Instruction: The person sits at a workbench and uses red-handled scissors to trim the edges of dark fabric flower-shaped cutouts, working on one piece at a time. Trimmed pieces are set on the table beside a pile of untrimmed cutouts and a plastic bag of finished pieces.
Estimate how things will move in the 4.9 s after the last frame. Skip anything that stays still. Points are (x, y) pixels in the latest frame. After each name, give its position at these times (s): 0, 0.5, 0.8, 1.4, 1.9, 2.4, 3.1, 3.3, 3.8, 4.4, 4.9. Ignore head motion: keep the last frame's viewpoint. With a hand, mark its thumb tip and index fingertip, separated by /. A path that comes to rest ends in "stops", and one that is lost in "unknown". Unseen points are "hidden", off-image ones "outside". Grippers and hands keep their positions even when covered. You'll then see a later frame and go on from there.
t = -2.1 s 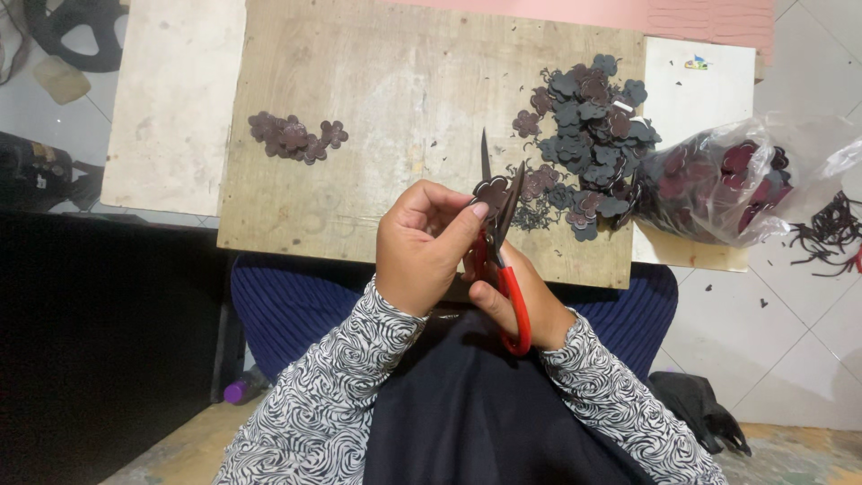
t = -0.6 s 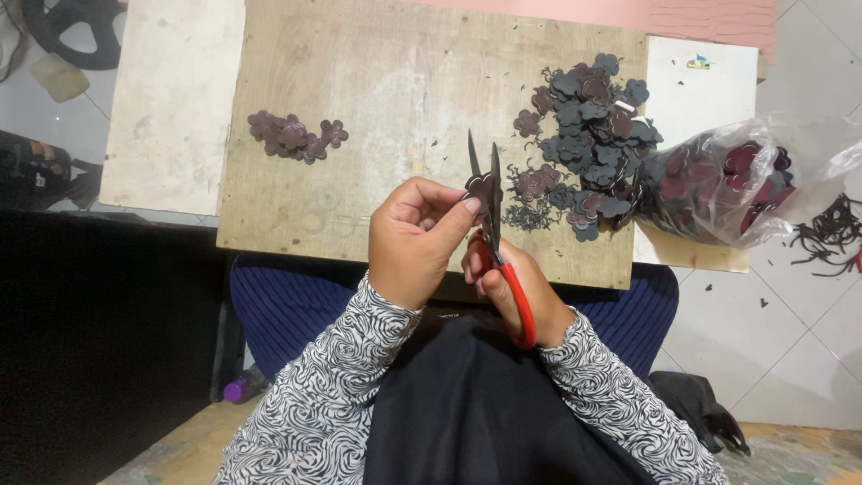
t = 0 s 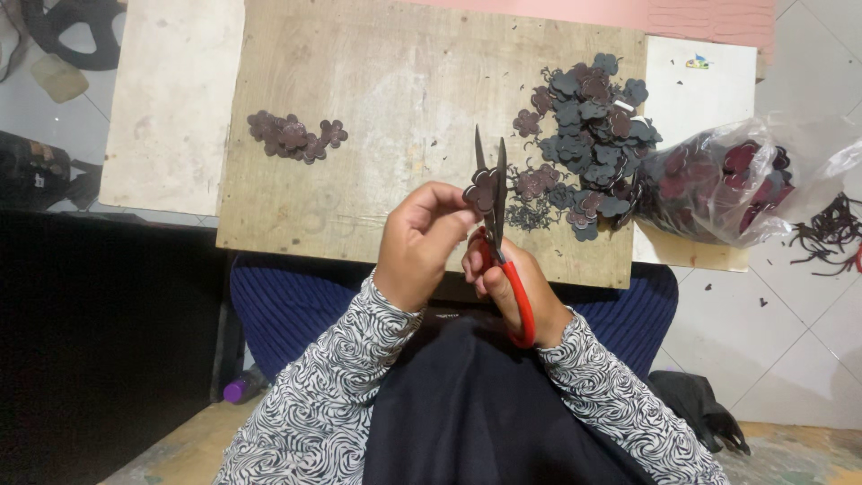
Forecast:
red-handled scissors: (494, 242) (492, 245) (499, 240) (488, 250) (488, 249) (487, 247) (487, 246) (488, 246) (490, 242) (556, 184) (572, 184)
dark brown flower cutout: (482, 191) (480, 193) (491, 187) (472, 188) (474, 196) (474, 197) (478, 198) (478, 199) (454, 171) (476, 192) (471, 188)
left hand: (465, 212)/(472, 206) (473, 209)/(477, 211) (482, 215)/(483, 213) (454, 205)/(457, 208) (454, 213)/(455, 214) (456, 212)/(455, 213) (460, 215)/(459, 216) (462, 214)/(461, 215) (444, 187)/(441, 182) (471, 207)/(469, 201) (465, 201)/(470, 199)
right hand: (493, 274)/(470, 266) (494, 284)/(460, 253) (498, 274)/(468, 253) (490, 293)/(469, 275) (484, 296)/(470, 267) (490, 291)/(476, 275) (487, 289)/(469, 274) (486, 288)/(474, 279) (478, 283)/(469, 267) (489, 207)/(509, 191) (511, 209)/(527, 203)

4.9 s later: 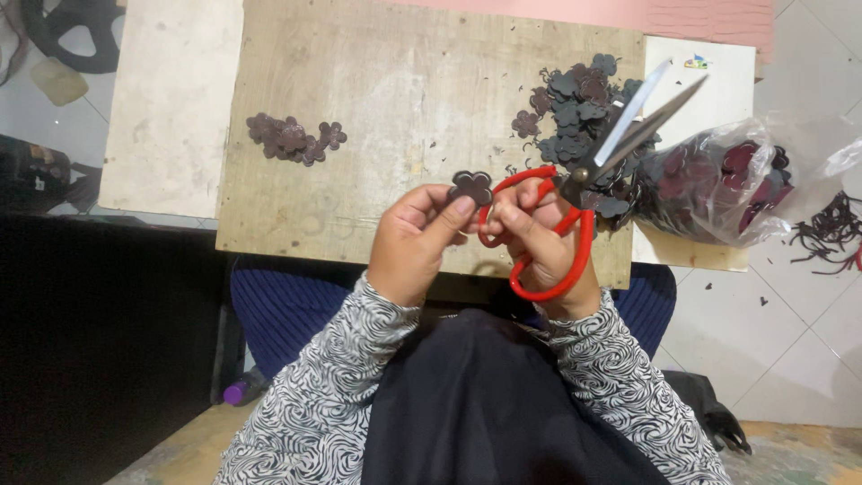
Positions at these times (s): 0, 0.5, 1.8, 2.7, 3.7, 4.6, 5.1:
red-handled scissors: (571, 186) (495, 235) (486, 244) (492, 241) (501, 236) (488, 248) (487, 248)
dark brown flower cutout: (470, 190) (461, 179) (472, 197) (476, 206) (480, 213) (453, 196) (461, 201)
left hand: (464, 203)/(469, 200) (454, 197)/(455, 195) (459, 204)/(456, 195) (469, 213)/(466, 199) (471, 219)/(464, 218) (456, 205)/(462, 185) (456, 207)/(439, 182)
right hand: (510, 211)/(526, 205) (458, 273)/(469, 253) (477, 276)/(464, 262) (493, 270)/(463, 259) (501, 262)/(469, 254) (474, 282)/(455, 242) (472, 291)/(457, 258)

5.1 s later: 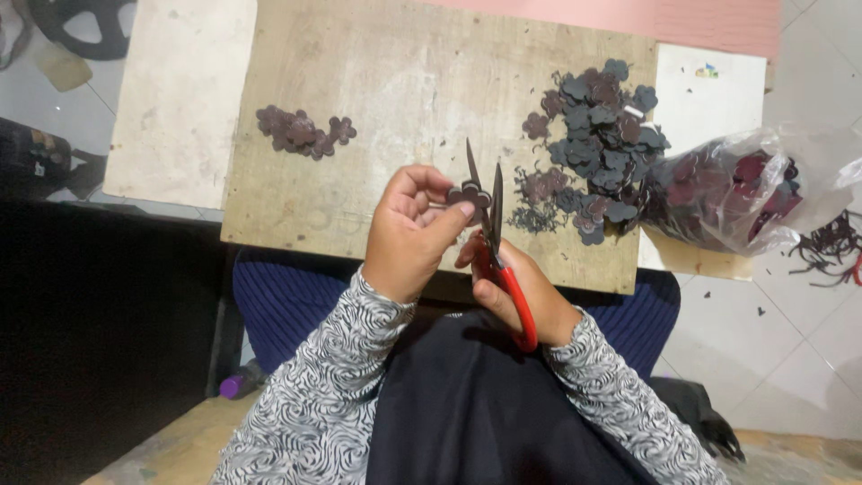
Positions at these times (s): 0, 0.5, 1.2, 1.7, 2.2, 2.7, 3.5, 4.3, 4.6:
dark brown flower cutout: (469, 201) (481, 193) (486, 204) (488, 202) (483, 193) (488, 198) stops
left hand: (464, 207)/(448, 181) (472, 204)/(471, 182) (482, 214)/(469, 169) (481, 215)/(468, 171) (470, 205)/(464, 172) (472, 210)/(452, 173) stops
right hand: (478, 292)/(462, 258) (482, 294)/(463, 255) (489, 298)/(460, 260) (489, 299)/(460, 255) (483, 293)/(463, 269) (481, 294)/(461, 268) (492, 287)/(473, 280) (496, 284)/(465, 267) (494, 284)/(468, 274)

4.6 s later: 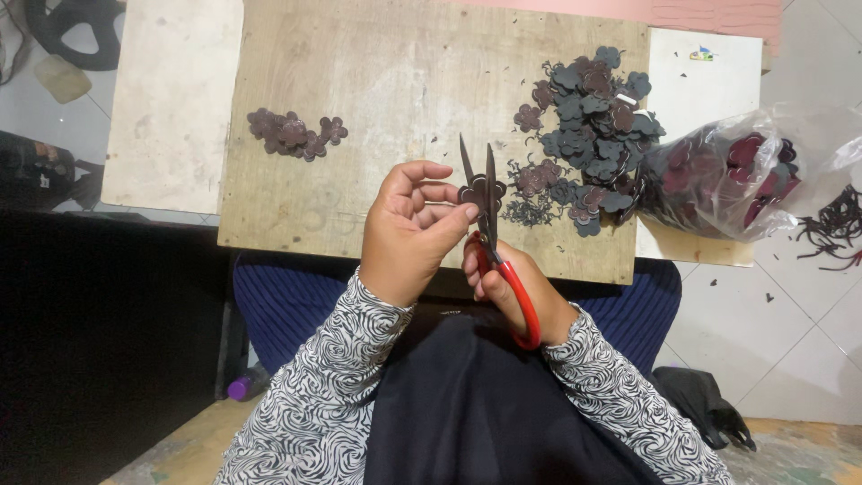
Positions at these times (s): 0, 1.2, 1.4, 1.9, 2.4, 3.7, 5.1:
dark brown flower cutout: (482, 194) (479, 191) (478, 191) (471, 195) (475, 199) (484, 213) (487, 211)
left hand: (468, 211)/(448, 173) (470, 207)/(449, 182) (468, 208)/(447, 182) (467, 204)/(447, 177) (469, 208)/(456, 181) (478, 217)/(470, 210) (486, 219)/(474, 222)

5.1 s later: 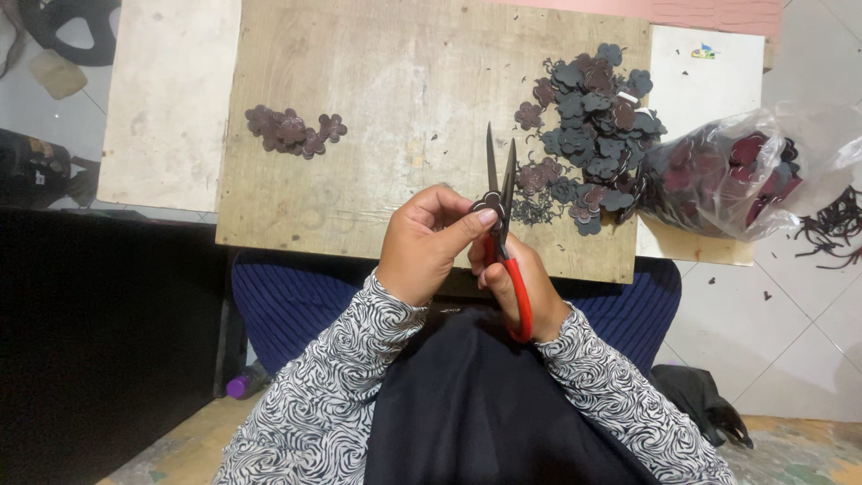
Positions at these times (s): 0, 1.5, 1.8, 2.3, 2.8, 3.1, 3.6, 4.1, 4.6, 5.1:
red-handled scissors: (501, 238) (504, 237) (523, 220) (578, 209) (581, 209) (568, 205) (577, 195) (510, 231) (502, 241) (499, 244)
dark brown flower cutout: (488, 209) (486, 207) (482, 208) (496, 221) (489, 222) (495, 228) (497, 180) (497, 156) (501, 180) (501, 179)
left hand: (487, 217)/(475, 220) (473, 206)/(474, 202) (474, 206)/(472, 202) (488, 236)/(489, 204) (472, 219)/(474, 210) (485, 225)/(486, 214) (472, 189)/(472, 181) (475, 166)/(469, 160) (484, 192)/(476, 189) (481, 195)/(475, 192)
right hand: (494, 273)/(473, 259) (505, 271)/(470, 245) (507, 240)/(490, 230) (508, 224)/(524, 211) (531, 213)/(524, 223) (505, 229)/(514, 216) (504, 220)/(516, 208) (462, 284)/(471, 227) (468, 286)/(463, 218) (469, 294)/(458, 225)

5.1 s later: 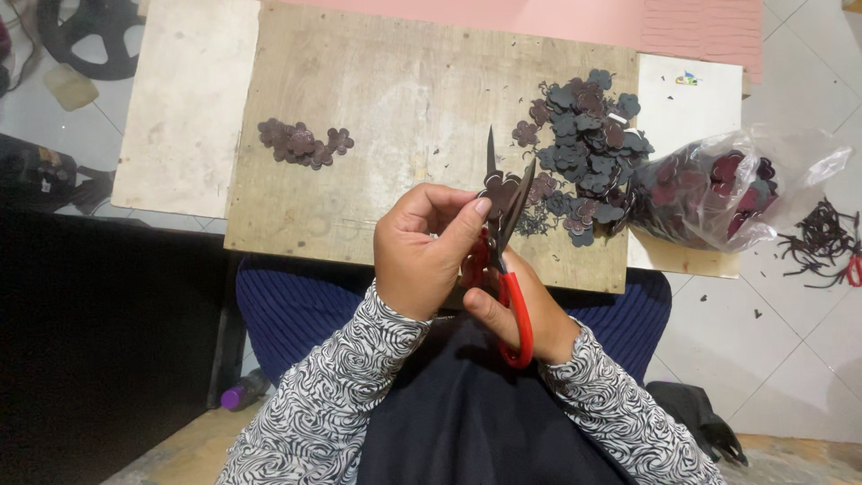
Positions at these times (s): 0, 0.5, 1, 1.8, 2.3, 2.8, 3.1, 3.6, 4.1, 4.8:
dark brown flower cutout: (500, 193) (498, 193) (493, 194) (496, 188) (476, 178) (481, 193) (480, 197) stops
left hand: (481, 207)/(475, 205) (480, 208)/(475, 206) (475, 208)/(471, 208) (482, 212)/(485, 214) (461, 201)/(464, 201) (462, 211)/(463, 210) stops
right hand: (468, 301)/(458, 237) (492, 286)/(457, 256) (497, 285)/(467, 276) (500, 280)/(464, 263) (480, 290)/(457, 277) (485, 289)/(467, 278) (483, 293)/(467, 281) (488, 288)/(471, 287) (488, 294)/(465, 284) (480, 291)/(465, 286)

